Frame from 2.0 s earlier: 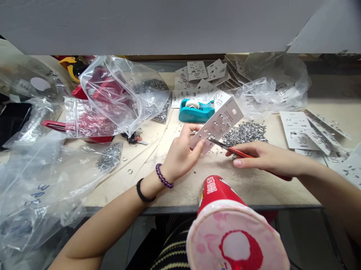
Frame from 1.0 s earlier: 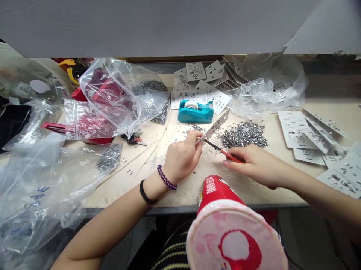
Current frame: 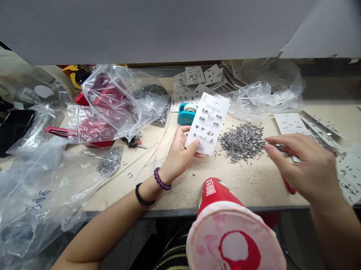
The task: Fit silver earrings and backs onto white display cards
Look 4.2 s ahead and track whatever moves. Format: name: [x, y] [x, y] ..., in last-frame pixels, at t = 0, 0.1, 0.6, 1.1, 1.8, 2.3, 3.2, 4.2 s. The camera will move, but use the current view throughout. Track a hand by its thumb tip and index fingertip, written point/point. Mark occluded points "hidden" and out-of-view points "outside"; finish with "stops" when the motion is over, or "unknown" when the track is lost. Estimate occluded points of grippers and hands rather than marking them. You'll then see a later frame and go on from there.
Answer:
left hand: [201, 139]/[195, 131] [203, 140]/[195, 132] [204, 142]/[194, 134] [204, 142]/[195, 135] [205, 143]/[201, 130] [204, 147]/[203, 135] [202, 138]/[197, 132] [203, 140]/[194, 133]
right hand: [262, 148]/[261, 142] [239, 145]/[235, 141] [211, 140]/[209, 140] [210, 143]/[211, 147] [207, 142]/[211, 146] [208, 141]/[213, 146] [205, 147]/[210, 155] [201, 151]/[208, 158]

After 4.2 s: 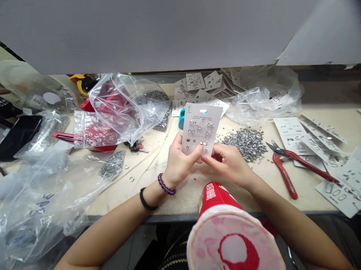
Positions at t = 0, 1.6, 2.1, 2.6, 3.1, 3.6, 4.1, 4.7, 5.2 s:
red drink cup with lid and straw: [229, 225] [225, 214] [315, 134] outside [337, 89] outside stops
white earring display card: [201, 130] [192, 128] [192, 128] [194, 129] [196, 131] [194, 129] [206, 134] [209, 134] [214, 130]
left hand: [204, 145]/[195, 138] [194, 135]/[192, 129] [195, 134]/[191, 126] [196, 134]/[191, 127] [197, 136]/[191, 127] [195, 133]/[191, 125] [202, 146]/[202, 135] [206, 149]/[205, 138] [209, 161]/[214, 135]
right hand: [202, 156]/[209, 163] [260, 254]/[246, 204] unknown

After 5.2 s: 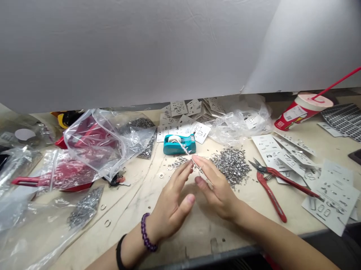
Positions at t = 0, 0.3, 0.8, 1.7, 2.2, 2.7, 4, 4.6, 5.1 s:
white earring display card: [193, 160] [299, 134] hidden hidden hidden hidden hidden hidden hidden
white earring display card: hidden hidden hidden [310, 151] [221, 106] [210, 122] [205, 122] [200, 118] hidden
white earring display card: [269, 151] [269, 151] [269, 151] [269, 151] [269, 151] [264, 146] [194, 169] [194, 174] [191, 187]
left hand: [191, 194]/[193, 165] [198, 212]/[218, 198] [203, 209]/[214, 207] [206, 215]/[216, 215] [203, 208]/[213, 210] [204, 209]/[210, 213] [187, 176]/[186, 163] [186, 178]/[188, 164] [183, 181]/[187, 171]
right hand: [198, 181]/[192, 157] [294, 149]/[323, 126] [247, 131]/[245, 121] [304, 146]/[315, 146] [231, 119]/[232, 96] [255, 152]/[264, 138] [220, 128]/[211, 120] [210, 105]/[207, 109] [197, 130]/[193, 129]

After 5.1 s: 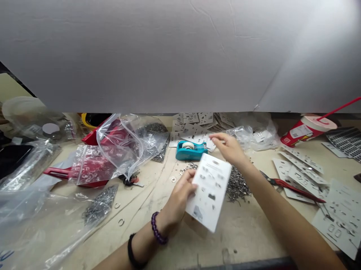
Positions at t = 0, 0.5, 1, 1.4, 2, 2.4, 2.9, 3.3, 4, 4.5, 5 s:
white earring display card: [209, 191] [222, 215] [223, 216] [222, 215] [222, 215] [222, 215] [218, 202] [206, 176] [203, 172] stops
left hand: [200, 185]/[203, 176] [211, 204]/[215, 197] [214, 205]/[216, 198] [213, 204]/[216, 198] [214, 204]/[217, 198] [213, 204]/[217, 198] [208, 195]/[211, 186] [198, 182]/[197, 167] [195, 177]/[195, 165] stops
right hand: [213, 139]/[208, 137] [202, 147]/[200, 147] [208, 136]/[207, 141] [212, 138]/[212, 143] [215, 144]/[211, 136] [212, 147]/[210, 142] [208, 149]/[209, 148] [221, 149]/[218, 145] [210, 184]/[207, 176] stops

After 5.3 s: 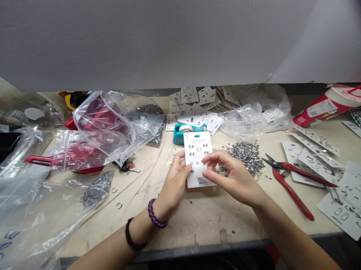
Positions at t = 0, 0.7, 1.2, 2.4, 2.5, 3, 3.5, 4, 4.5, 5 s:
white earring display card: [200, 159] [200, 160] [201, 161] [196, 151] [194, 151] [190, 151] stops
left hand: [193, 162]/[192, 151] [195, 164]/[194, 152] [196, 165]/[195, 152] [202, 171]/[185, 144] [200, 171]/[183, 144] [197, 162]/[184, 145] [197, 161]/[186, 146] [195, 161]/[202, 161] [195, 163]/[198, 162] [197, 164]/[201, 166]
right hand: [204, 172]/[201, 163] [204, 171]/[200, 163] [205, 170]/[198, 163] [211, 159]/[218, 164] [207, 167]/[215, 177] [202, 172]/[208, 183] [201, 172]/[208, 184] [201, 171]/[208, 183] [197, 174]/[201, 186] [198, 172]/[199, 183]

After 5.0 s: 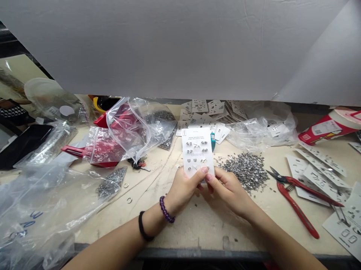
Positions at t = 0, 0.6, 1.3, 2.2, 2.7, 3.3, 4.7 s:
white earring display card: [198, 154] [185, 149] [185, 149] [189, 152] [189, 152] [191, 153] [212, 163]
left hand: [207, 167]/[208, 170] [191, 159]/[196, 162] [189, 156]/[193, 155] [192, 157]/[194, 157] [193, 157]/[194, 157] [194, 159]/[195, 158] [210, 170]/[219, 168]
right hand: [207, 175]/[206, 185] [227, 146]/[222, 155] [206, 130]/[210, 137] [214, 132]/[220, 140] [217, 134]/[217, 138] [216, 136]/[220, 141] [221, 160]/[227, 142]

